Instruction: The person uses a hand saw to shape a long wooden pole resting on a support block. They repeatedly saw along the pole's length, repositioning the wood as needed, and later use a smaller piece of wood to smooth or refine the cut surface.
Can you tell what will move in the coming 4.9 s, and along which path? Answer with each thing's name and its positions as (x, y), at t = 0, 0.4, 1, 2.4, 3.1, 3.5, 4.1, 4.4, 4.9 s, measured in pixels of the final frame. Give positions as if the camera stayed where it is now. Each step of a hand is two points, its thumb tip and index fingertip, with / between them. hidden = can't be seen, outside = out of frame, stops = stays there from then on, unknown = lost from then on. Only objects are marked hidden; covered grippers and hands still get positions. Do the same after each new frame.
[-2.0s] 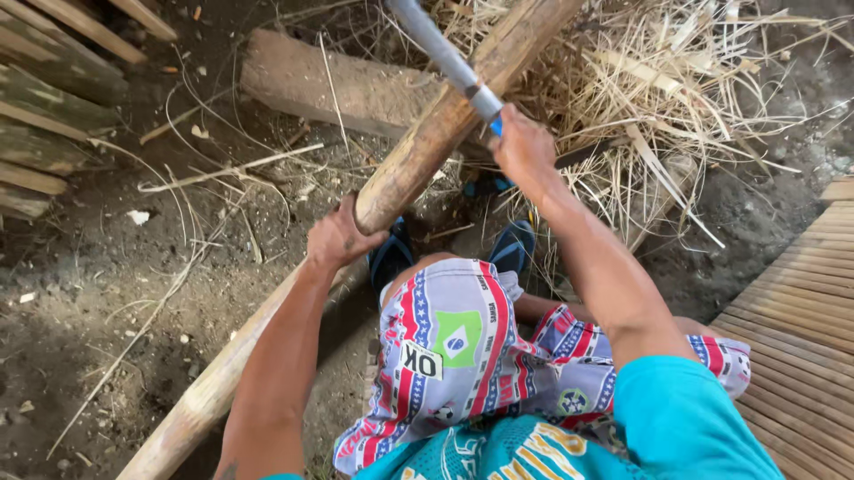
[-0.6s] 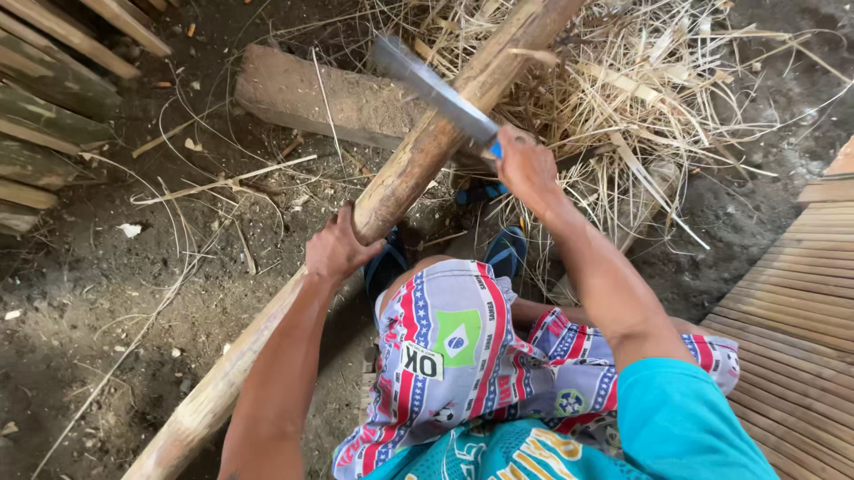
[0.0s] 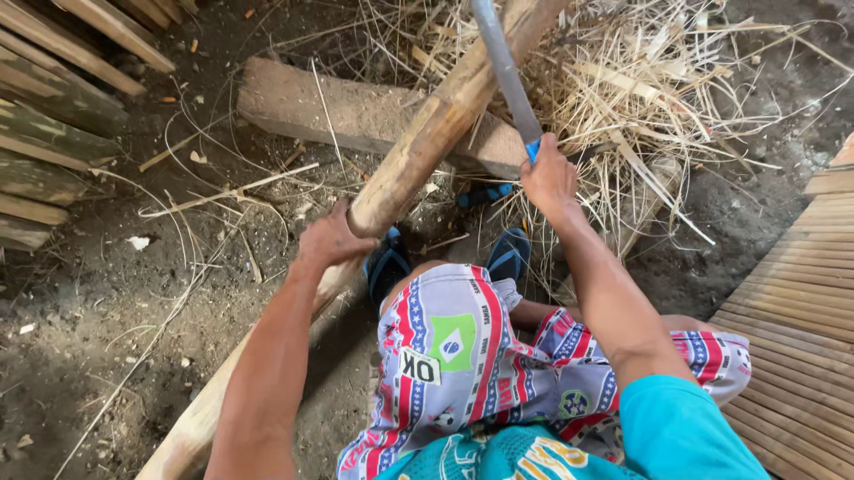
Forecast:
blue-handled machete: (510, 83) (389, 160) (494, 72) (477, 82) (449, 122) (521, 91) (405, 138) (429, 95) (496, 62)
left hand: (374, 243)/(341, 197) (383, 245)/(348, 215) (384, 246)/(347, 205) (382, 246)/(346, 209) (379, 244)/(338, 203) (372, 241)/(350, 206) (380, 245)/(339, 212) (380, 246)/(344, 209) (378, 244)/(341, 203)
right hand: (528, 158)/(544, 142) (454, 197)/(455, 179) (515, 138)/(532, 114) (514, 139)/(518, 129) (499, 175)/(508, 156) (518, 165)/(536, 147) (467, 189)/(469, 168) (477, 159)/(482, 149) (532, 130)/(540, 116)

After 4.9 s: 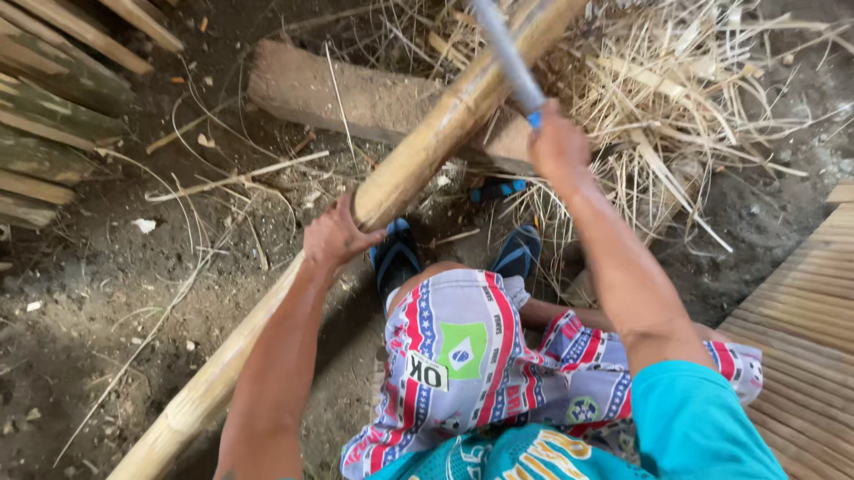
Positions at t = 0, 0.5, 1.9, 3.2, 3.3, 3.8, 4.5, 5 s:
blue-handled machete: (507, 56) (408, 128) (477, 88) (430, 85) (464, 70) (511, 63) (397, 161) (451, 97)
right hand: (541, 126)/(550, 112) (483, 171)/(481, 165) (501, 166)/(515, 148) (489, 148)/(489, 132) (496, 140)/(501, 126) (532, 136)/(546, 119) (476, 188)/(473, 177) (496, 165)/(501, 147)

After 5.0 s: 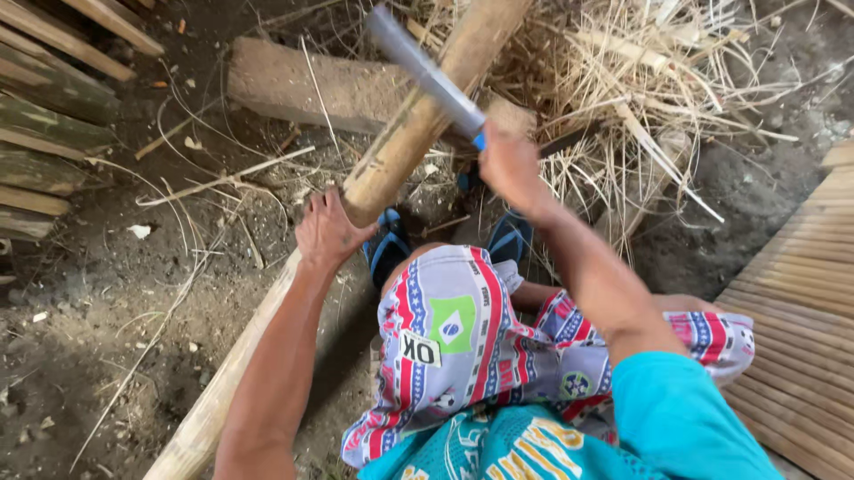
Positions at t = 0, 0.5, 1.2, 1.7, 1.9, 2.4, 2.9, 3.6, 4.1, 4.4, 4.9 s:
long bamboo pole: (315, 261) (317, 261) (312, 270) (318, 264) (318, 264) (316, 262) (319, 262) (301, 268) (280, 277) (273, 268) (272, 254)
blue-handled machete: (438, 85) (390, 126) (422, 87) (473, 49) (373, 168) (442, 73) (426, 76) (467, 127) (522, 148) (480, 118) (415, 94)
left hand: (379, 230)/(331, 193) (380, 230)/(334, 200) (383, 235)/(338, 193) (389, 234)/(340, 189) (387, 233)/(341, 191) (387, 233)/(342, 191) (387, 231)/(344, 190) (366, 224)/(323, 179) (341, 241)/(298, 195) (344, 230)/(298, 186) (351, 216)/(307, 162)
right hand: (487, 151)/(491, 134) (461, 170)/(459, 153) (478, 140)/(481, 129) (512, 113)/(517, 98) (458, 178)/(453, 164) (504, 124)/(502, 118) (479, 139)/(479, 129) (493, 190)/(512, 174) (508, 189)/(531, 181) (467, 177)/(491, 162) (421, 165)/(445, 144)

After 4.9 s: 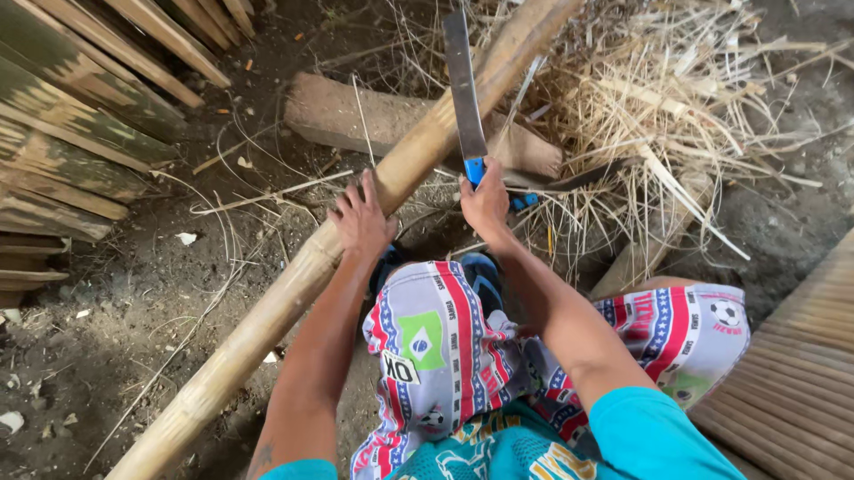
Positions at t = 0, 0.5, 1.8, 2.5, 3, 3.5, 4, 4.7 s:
long bamboo pole: (323, 251) (316, 186) (312, 215) (193, 363) (164, 387) (156, 383) (96, 440) (96, 440)
blue-handled machete: (467, 107) (536, 121) (614, 212) hidden hidden hidden hidden hidden
left hand: (396, 222)/(362, 170) (374, 168)/(347, 102) (402, 204)/(388, 181) (227, 314)/(220, 302) (223, 331)/(219, 324) (193, 372)/(191, 395) outside/(2, 438) outside
right hand: (464, 177)/(487, 158) (499, 182)/(523, 173) (366, 133)/(358, 116) (260, 306)/(236, 305) (264, 310)/(252, 298) (253, 283)/(197, 265) (101, 388)/(95, 376) outside

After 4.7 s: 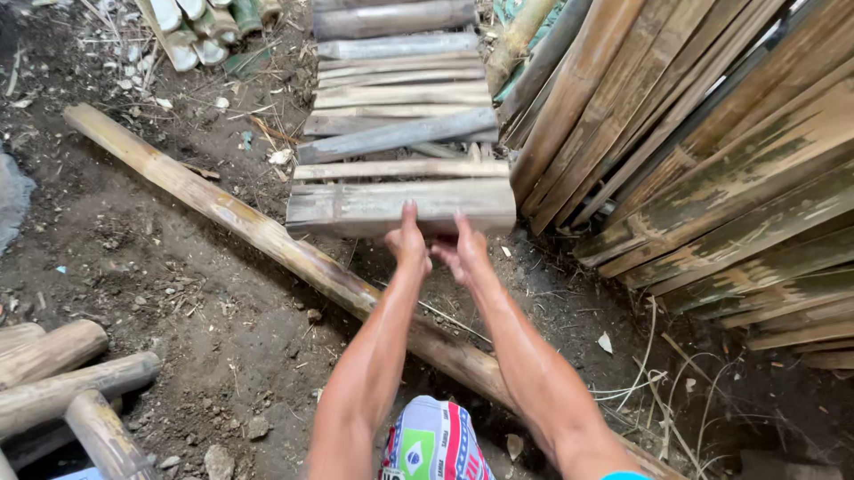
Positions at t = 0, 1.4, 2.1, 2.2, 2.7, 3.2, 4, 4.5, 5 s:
long bamboo pole: (387, 313) (442, 463) outside outside outside hidden hidden outside outside
left hand: (409, 204)/(409, 225) (423, 423)/(424, 412) outside outside outside unknown
right hand: (460, 212)/(447, 220) outside outside outside outside unknown

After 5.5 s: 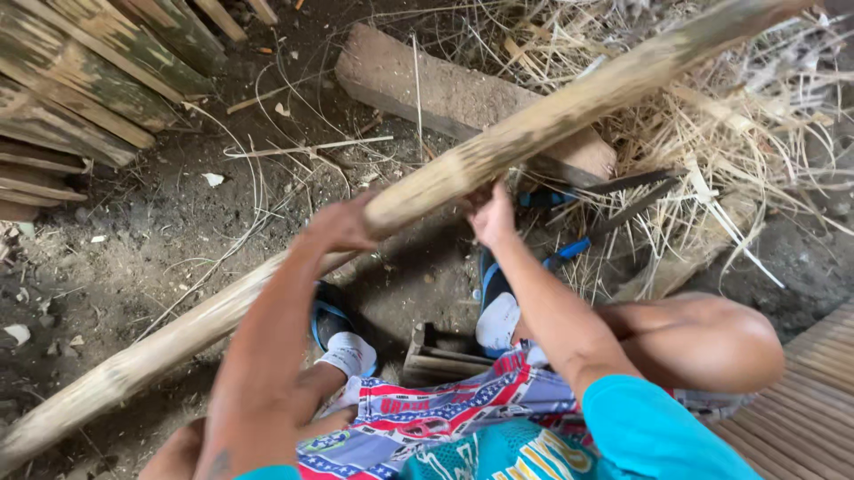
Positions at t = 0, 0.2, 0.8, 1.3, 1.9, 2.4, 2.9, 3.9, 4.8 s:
long bamboo pole: (414, 197) (400, 212) (401, 223) (334, 263) (304, 305) (378, 257) (387, 256) (343, 310) (343, 298)
blue-handled machete: (607, 224) (607, 224) (607, 224) (607, 224) (607, 224) (607, 224) (666, 242) (665, 203) (526, 228)
left hand: (377, 251)/(372, 189) (333, 279)/(333, 220) (446, 233)/(443, 171) (357, 271)/(353, 216) (389, 263)/(371, 218) (493, 211)/(482, 147) (471, 224)/(461, 164) (448, 251)/(429, 198) (455, 249)/(427, 202)
right hand: (491, 183)/(474, 179) (521, 167)/(508, 161) (531, 142)/(538, 157) (422, 166)/(446, 172) (455, 176)/(473, 179) (519, 214)/(517, 220) (586, 244)/(593, 247) (579, 222)/(581, 229) (519, 227)/(533, 218)

